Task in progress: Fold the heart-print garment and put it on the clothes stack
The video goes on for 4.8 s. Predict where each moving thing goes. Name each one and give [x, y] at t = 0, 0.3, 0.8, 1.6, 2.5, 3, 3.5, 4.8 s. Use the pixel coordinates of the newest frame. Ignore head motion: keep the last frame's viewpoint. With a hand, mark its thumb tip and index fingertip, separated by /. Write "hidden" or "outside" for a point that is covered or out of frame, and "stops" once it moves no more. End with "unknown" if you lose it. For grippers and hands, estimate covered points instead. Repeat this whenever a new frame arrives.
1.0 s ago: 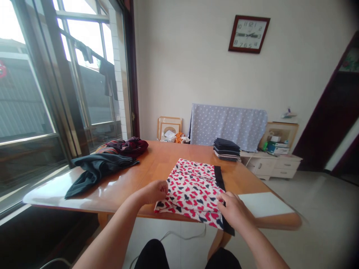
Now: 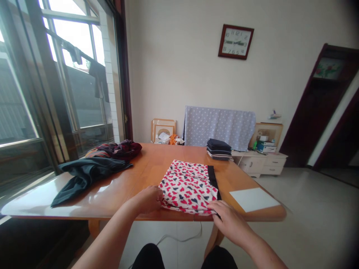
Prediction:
heart-print garment with black waistband: [189, 186] [190, 181] [189, 177] stops
left hand: [161, 203]/[160, 203] [165, 189]/[166, 190] [172, 170]/[169, 174] [168, 175]/[168, 173] [172, 168]/[172, 165] [179, 172]/[180, 172] [183, 172]/[180, 170] [181, 149]/[181, 151]
right hand: [218, 218]/[207, 210] [214, 199]/[216, 204] [208, 179]/[208, 179] [211, 182]/[211, 178] [207, 178]/[205, 176] [205, 174]/[206, 176] [206, 170]/[206, 172] [208, 153]/[206, 153]

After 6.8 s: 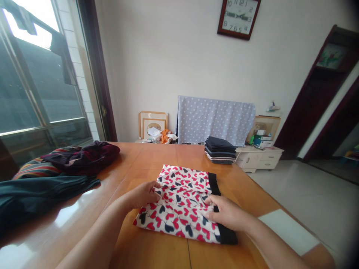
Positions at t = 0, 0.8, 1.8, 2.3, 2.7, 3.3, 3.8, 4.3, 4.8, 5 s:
left hand: [160, 200]/[161, 191] [160, 189]/[158, 189] [150, 202]/[151, 198] [154, 192]/[153, 190] [158, 186]/[156, 184] [159, 185]/[156, 181] [158, 183]/[157, 184] [175, 184]/[173, 180] [168, 166]/[170, 167] [167, 166]/[171, 164]
right hand: [208, 216]/[208, 209] [208, 197]/[208, 198] [220, 256]/[217, 257] [211, 228]/[214, 227] [204, 200]/[208, 201] [208, 199]/[211, 199] [208, 197]/[208, 193] [208, 187]/[209, 190] [212, 169]/[212, 172] [212, 174]/[211, 175]

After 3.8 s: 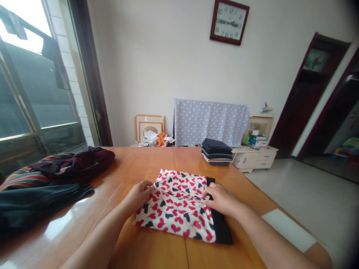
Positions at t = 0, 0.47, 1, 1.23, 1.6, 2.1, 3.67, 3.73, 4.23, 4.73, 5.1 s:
heart-print garment with black waistband: [182, 204] [183, 205] [185, 203] [185, 204] [183, 206] [183, 205] [182, 194] [182, 194] [182, 196] [183, 206] [189, 205]
left hand: [154, 188]/[154, 189] [172, 188]/[169, 184] [164, 170]/[166, 171] [164, 170]/[167, 168] [163, 185]/[166, 184] [167, 182]/[169, 181] [173, 152]/[172, 155] [174, 152]/[172, 155] [174, 156]/[172, 159] unknown
right hand: [205, 201]/[205, 196] [205, 190]/[206, 193] [209, 171]/[209, 174] [209, 176]/[208, 178] [208, 193]/[207, 194] [203, 184]/[203, 189] [204, 159]/[203, 160] [204, 159]/[203, 160] [204, 161]/[204, 163] [204, 178]/[203, 180] [203, 177]/[202, 178]

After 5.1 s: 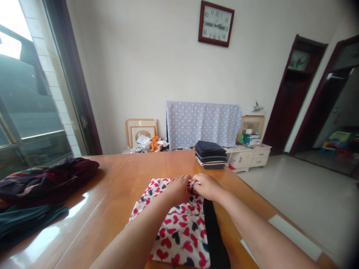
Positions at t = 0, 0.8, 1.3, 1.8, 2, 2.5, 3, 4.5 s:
heart-print garment with black waistband: [181, 220] [182, 222] [182, 222] [176, 224] [172, 223] [173, 220] [171, 223] [174, 220]
left hand: [190, 194]/[192, 183] [194, 184]/[190, 192] [187, 190]/[183, 196] [156, 203]/[153, 209] [140, 195]/[145, 195] [144, 223]/[153, 212] [141, 223]/[142, 218] [146, 200]/[148, 202]
right hand: [195, 186]/[195, 187] [196, 196]/[192, 189] [217, 188]/[218, 193] [202, 202]/[202, 207] [201, 209]/[201, 212] [201, 234]/[197, 221] [201, 231]/[199, 227] [186, 187]/[186, 184]

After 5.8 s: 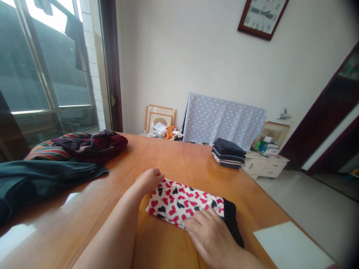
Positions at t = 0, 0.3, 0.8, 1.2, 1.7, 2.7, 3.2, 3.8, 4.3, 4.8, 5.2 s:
heart-print garment with black waistband: [191, 206] [189, 209] [191, 211] [200, 215] [197, 211] [208, 223] [211, 233] stops
left hand: [163, 176]/[159, 182] [167, 181]/[162, 179] [164, 187]/[163, 181] [179, 180]/[179, 182] [187, 195]/[183, 182] [183, 187]/[178, 176] [181, 225]/[181, 228] [139, 202]/[144, 199] [151, 205]/[144, 212] [174, 208]/[176, 197] [191, 228]/[195, 221]
right hand: [194, 232]/[189, 232] [213, 238]/[199, 225] [228, 242]/[216, 234] [235, 215]/[226, 202] [218, 218]/[218, 199] [220, 217]/[219, 199] [222, 217]/[219, 200] [225, 228]/[219, 207] stops

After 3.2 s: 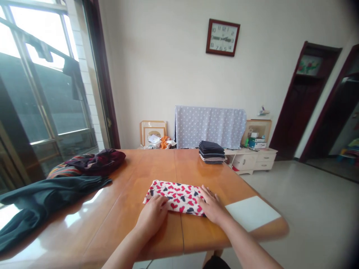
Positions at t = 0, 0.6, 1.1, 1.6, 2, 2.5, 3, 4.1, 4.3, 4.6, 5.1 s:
left hand: [167, 204]/[168, 207] [138, 196]/[142, 195] [147, 197]/[142, 204] [165, 198]/[166, 191] [175, 206]/[178, 202] [175, 212]/[180, 206] [178, 206]/[180, 194] [171, 209]/[174, 200] [171, 206]/[174, 202] [168, 205]/[171, 194] [164, 188]/[167, 183]
right hand: [199, 198]/[199, 188] [201, 204]/[199, 192] [201, 205]/[199, 192] [200, 203]/[199, 192] [201, 203]/[199, 191] [201, 210]/[199, 212] [200, 200]/[198, 200] [182, 190]/[185, 187] [181, 192]/[185, 187] [181, 187]/[181, 188] [183, 179]/[183, 173]

